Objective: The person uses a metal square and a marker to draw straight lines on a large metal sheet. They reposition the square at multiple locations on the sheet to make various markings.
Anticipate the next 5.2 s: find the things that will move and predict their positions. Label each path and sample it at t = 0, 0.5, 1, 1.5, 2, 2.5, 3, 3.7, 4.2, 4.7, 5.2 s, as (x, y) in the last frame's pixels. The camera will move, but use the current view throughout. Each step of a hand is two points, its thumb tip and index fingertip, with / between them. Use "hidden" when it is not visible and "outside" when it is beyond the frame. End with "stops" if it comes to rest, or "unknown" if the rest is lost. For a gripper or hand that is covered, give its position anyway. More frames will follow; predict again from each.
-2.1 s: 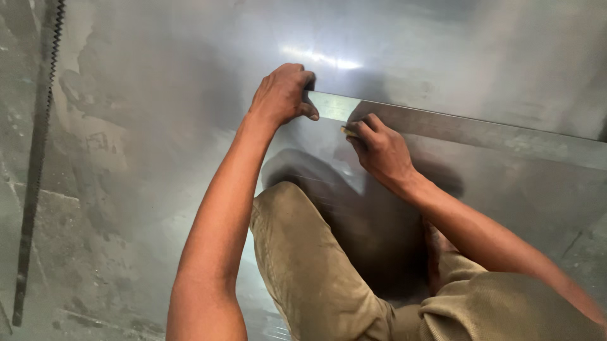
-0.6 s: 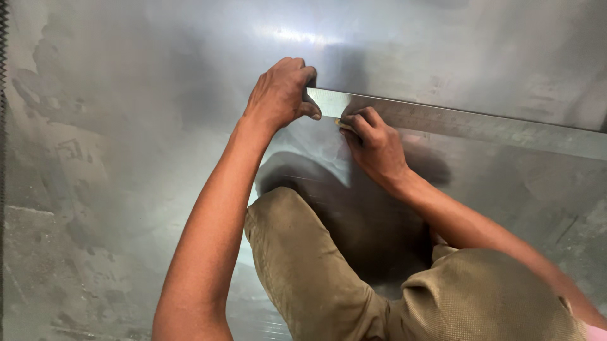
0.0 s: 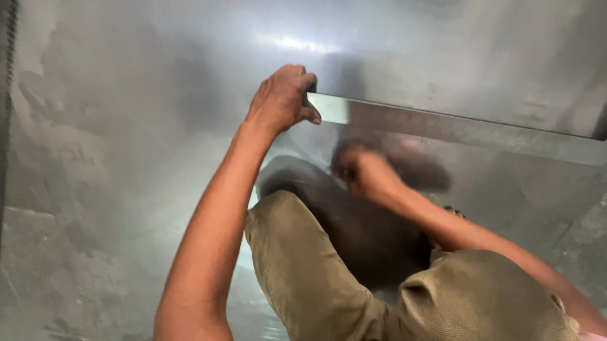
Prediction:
L-shaped metal square: (484, 134) (479, 134) (411, 124) (413, 123) (418, 126) (426, 129) (424, 128) (426, 127) stops
small yellowish marker: (341, 128) (339, 126) (392, 154) (394, 158) (333, 129) (339, 131) (341, 132) (333, 131) stops
left hand: (318, 122)/(309, 95) (317, 122)/(308, 95) (242, 110)/(236, 75) (246, 111)/(241, 74) (249, 114)/(242, 76) (254, 115)/(247, 82) (254, 117)/(247, 81) (254, 117)/(245, 84) (254, 115)/(248, 80) (254, 117)/(246, 86) (254, 118)/(246, 87)
right hand: (346, 174)/(341, 168) (349, 142)/(348, 137) (397, 162)/(395, 153) (395, 163)/(395, 153) (336, 137)/(336, 128) (346, 155)/(348, 150) (341, 138)/(343, 131) (333, 137)/(336, 130) (342, 151)/(340, 149) (333, 140)/(336, 133) (335, 153)/(335, 148)

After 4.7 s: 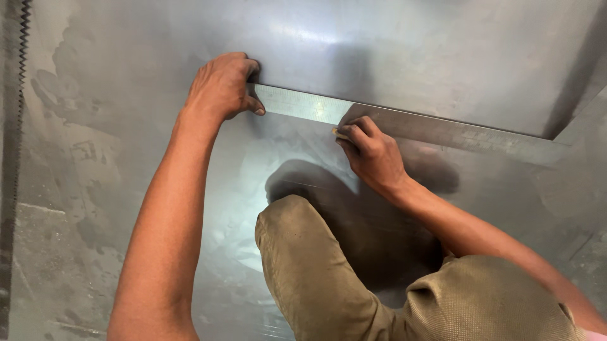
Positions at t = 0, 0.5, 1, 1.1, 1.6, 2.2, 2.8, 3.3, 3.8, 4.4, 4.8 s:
L-shaped metal square: (438, 131) (438, 131) (435, 131) (434, 132) (436, 132) (438, 130) (436, 129) (434, 131) (425, 138) (421, 150) (410, 140)
small yellowish marker: (340, 134) (335, 131) (340, 140) (340, 133) (339, 131) (337, 128) (337, 129) (338, 129) (501, 162) hidden hidden
left hand: (260, 115)/(252, 83) (260, 116)/(252, 83) (258, 114)/(251, 82) (259, 116)/(252, 83) (260, 116)/(251, 86) (261, 114)/(252, 83) (262, 112)/(254, 80) (262, 116)/(253, 86) (264, 122)/(255, 91) (254, 131)/(242, 106) (256, 123)/(250, 88)
right hand: (339, 140)/(343, 132) (340, 153)/(341, 148) (340, 145)/(341, 138) (339, 139)/(343, 132) (338, 136)/(341, 129) (338, 132)/(342, 131) (346, 190)/(345, 181) (340, 137)/(345, 133) (481, 150)/(487, 151) (477, 158)/(484, 157) unknown

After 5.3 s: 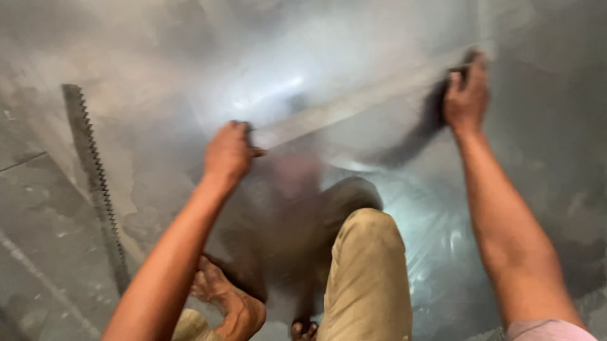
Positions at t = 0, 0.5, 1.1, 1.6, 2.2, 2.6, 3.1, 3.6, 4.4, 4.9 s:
L-shaped metal square: (391, 86) (289, 132) (251, 135) (201, 170) (206, 167) (200, 172) (196, 174) (198, 174) (194, 177) (193, 178)
small yellowish marker: hidden hidden hidden (276, 154) (264, 194) (191, 213) (136, 219) (132, 220) (132, 220) (135, 215)
left hand: (263, 151)/(247, 133) (148, 210)/(114, 193) (149, 191)/(106, 170) (110, 225)/(80, 205) (112, 224)/(91, 200) (107, 227)/(85, 204) (101, 223)/(81, 208) (108, 228)/(85, 209) (107, 228)/(81, 209) (107, 225)/(79, 206)
right hand: (451, 57)/(479, 34) (360, 121)/(370, 96) (335, 126)/(339, 97) (273, 164)/(273, 150) (264, 201)/(261, 195) (197, 216)/(191, 210) (139, 220)/(131, 215) (135, 222)/(129, 217) (135, 222)/(128, 218) (140, 216)/(143, 214)

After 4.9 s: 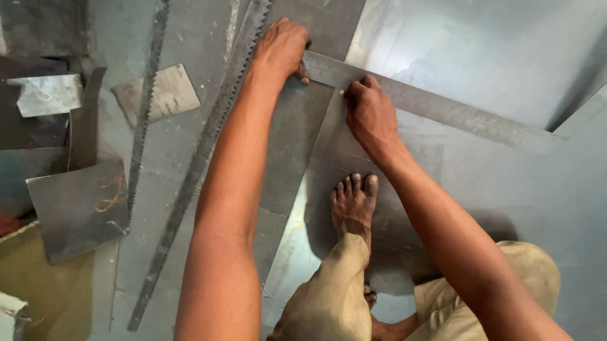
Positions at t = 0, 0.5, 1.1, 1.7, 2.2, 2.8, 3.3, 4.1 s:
L-shaped metal square: (449, 113) (449, 112) (447, 112) (446, 111) (447, 113) (446, 112) (432, 111) (473, 121)
small yellowish marker: (343, 93) (348, 102) (354, 102) (359, 103) (354, 104) (361, 104) (379, 141) (531, 156)
left hand: (311, 79)/(308, 39) (309, 82)/(308, 41) (309, 82)/(305, 45) (309, 84)/(305, 45) (309, 82)/(307, 43) (307, 85)/(305, 46) (304, 79)/(303, 48) (317, 83)/(312, 51)
right hand: (348, 98)/(349, 99) (346, 103)/(349, 94) (343, 146)/(343, 141) (358, 107)/(362, 99) (358, 111)/(360, 112) (357, 105)/(361, 98) (376, 142)/(378, 140) (521, 156)/(539, 144)

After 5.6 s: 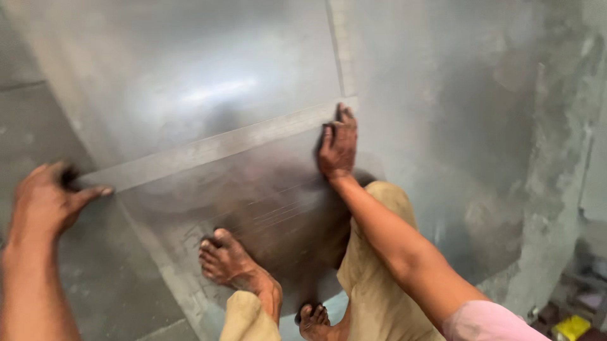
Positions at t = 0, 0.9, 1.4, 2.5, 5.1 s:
L-shaped metal square: (258, 134) (258, 133) (251, 134) (256, 122) hidden
left hand: (119, 185)/(76, 171) (115, 189)/(78, 164) (117, 185)/(78, 158) (125, 180)/(67, 151) unknown
right hand: (326, 115)/(331, 104) (322, 126)/(325, 121) (320, 122)/(325, 115) (325, 111)/(329, 102) outside

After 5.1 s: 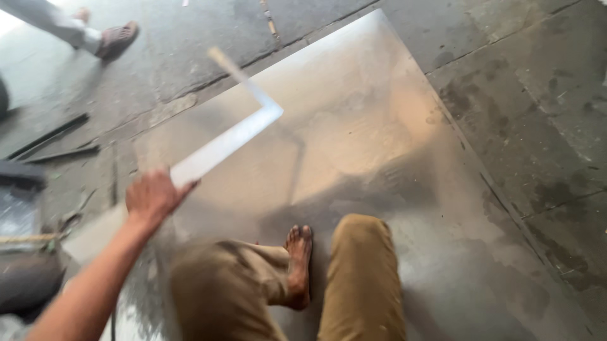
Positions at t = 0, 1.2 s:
L-shaped metal square: (223, 145) (342, 72)
left hand: (199, 183)/(166, 182) (317, 88)/(307, 81)
right hand: (516, 311)/(523, 318) (427, 79)/(434, 77)

